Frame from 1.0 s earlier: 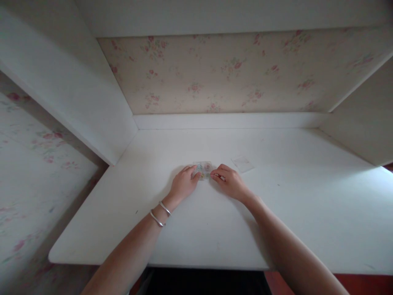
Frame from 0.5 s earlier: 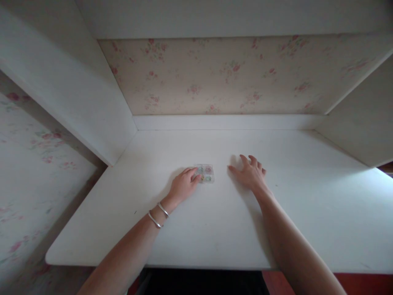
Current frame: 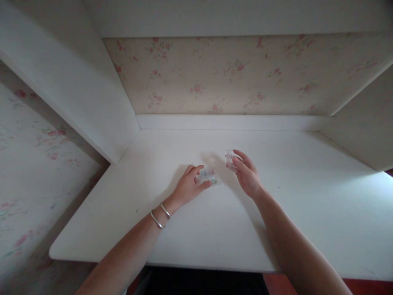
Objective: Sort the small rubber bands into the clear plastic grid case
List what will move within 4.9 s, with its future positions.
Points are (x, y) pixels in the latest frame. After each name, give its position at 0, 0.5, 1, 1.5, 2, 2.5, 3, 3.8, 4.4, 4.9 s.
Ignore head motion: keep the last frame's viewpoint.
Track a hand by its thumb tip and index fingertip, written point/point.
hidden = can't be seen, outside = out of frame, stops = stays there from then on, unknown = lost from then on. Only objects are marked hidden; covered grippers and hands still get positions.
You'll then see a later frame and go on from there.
clear plastic lid with white sticker: (233, 161) (221, 168) (210, 172) (207, 174) stops
right hand: (234, 159)/(232, 151) (229, 161)/(220, 161) (220, 166)/(217, 162) (217, 172)/(213, 168) (218, 173)/(214, 169) (219, 173)/(215, 169) (218, 173)/(214, 169) (217, 174)/(211, 168) stops

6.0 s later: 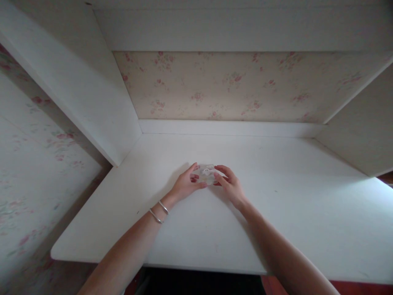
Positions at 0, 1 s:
clear plastic grid case with rubber bands: (204, 175) (278, 168)
clear plastic lid with white sticker: (205, 173) (278, 165)
left hand: (207, 185)/(198, 163) (202, 181)/(202, 171)
right hand: (216, 174)/(215, 168) (287, 168)/(288, 166)

